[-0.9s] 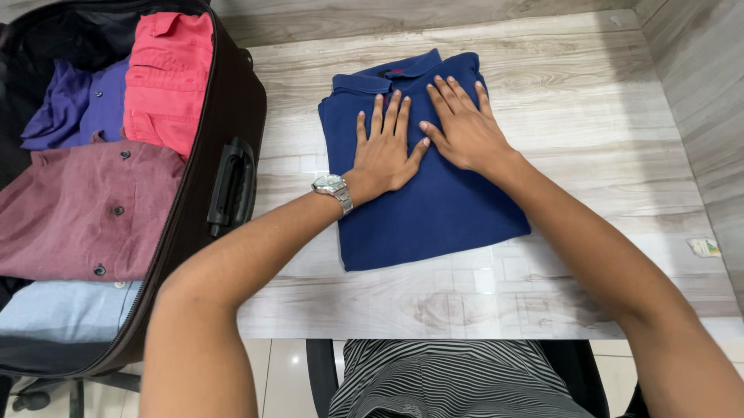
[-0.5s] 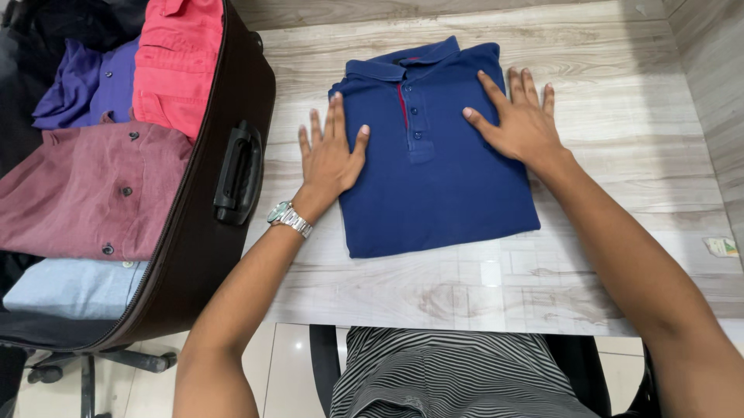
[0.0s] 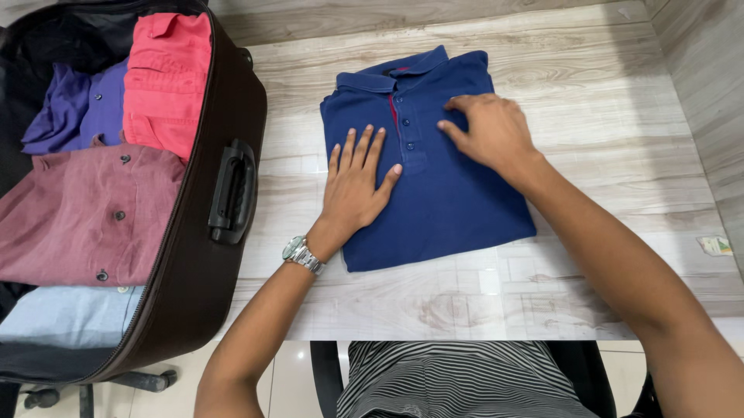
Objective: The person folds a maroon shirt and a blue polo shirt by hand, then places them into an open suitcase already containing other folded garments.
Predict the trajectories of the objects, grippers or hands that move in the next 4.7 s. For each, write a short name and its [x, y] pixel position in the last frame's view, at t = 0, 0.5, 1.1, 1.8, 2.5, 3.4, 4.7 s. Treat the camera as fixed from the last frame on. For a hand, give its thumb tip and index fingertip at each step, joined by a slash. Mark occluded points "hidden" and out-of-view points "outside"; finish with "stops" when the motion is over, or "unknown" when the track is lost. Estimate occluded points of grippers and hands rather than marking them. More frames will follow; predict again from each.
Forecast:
blue polo shirt: [423, 168] [428, 163] [427, 165] [431, 158] [444, 185] [197, 158] [99, 202]
left hand: [400, 168]/[382, 128] [407, 94]/[392, 61] [405, 104]/[387, 80] [376, 175]/[370, 148] [394, 217]/[362, 126] [79, 183]/[18, 85] [66, 151]/[32, 115]
right hand: [439, 125]/[446, 106] [399, 73]/[404, 67] [408, 92]/[407, 68] [474, 135]/[480, 89] [489, 174]/[470, 96] [366, 167]/[313, 12] [125, 143]/[93, 87]

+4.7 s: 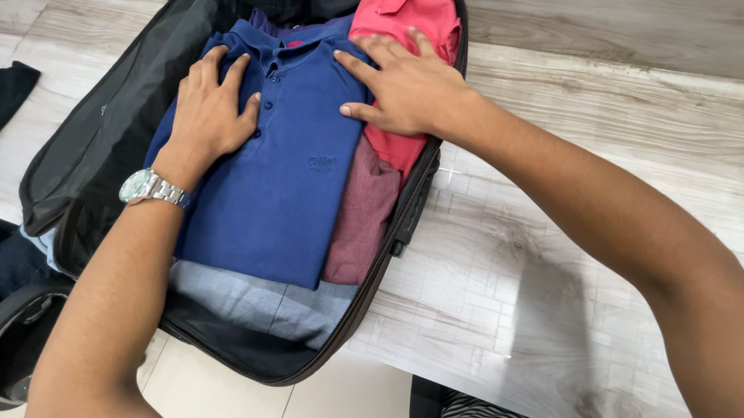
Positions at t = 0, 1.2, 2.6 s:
blue polo shirt: [270, 157] [336, 172] [493, 187]
dark brown suitcase: [262, 186] [262, 186] [506, 237]
left hand: [258, 98]/[243, 54] [378, 143]/[371, 89] [325, 280]/[263, 229]
right hand: [341, 112]/[332, 47] [451, 141]/[443, 70] [607, 153]/[607, 90]

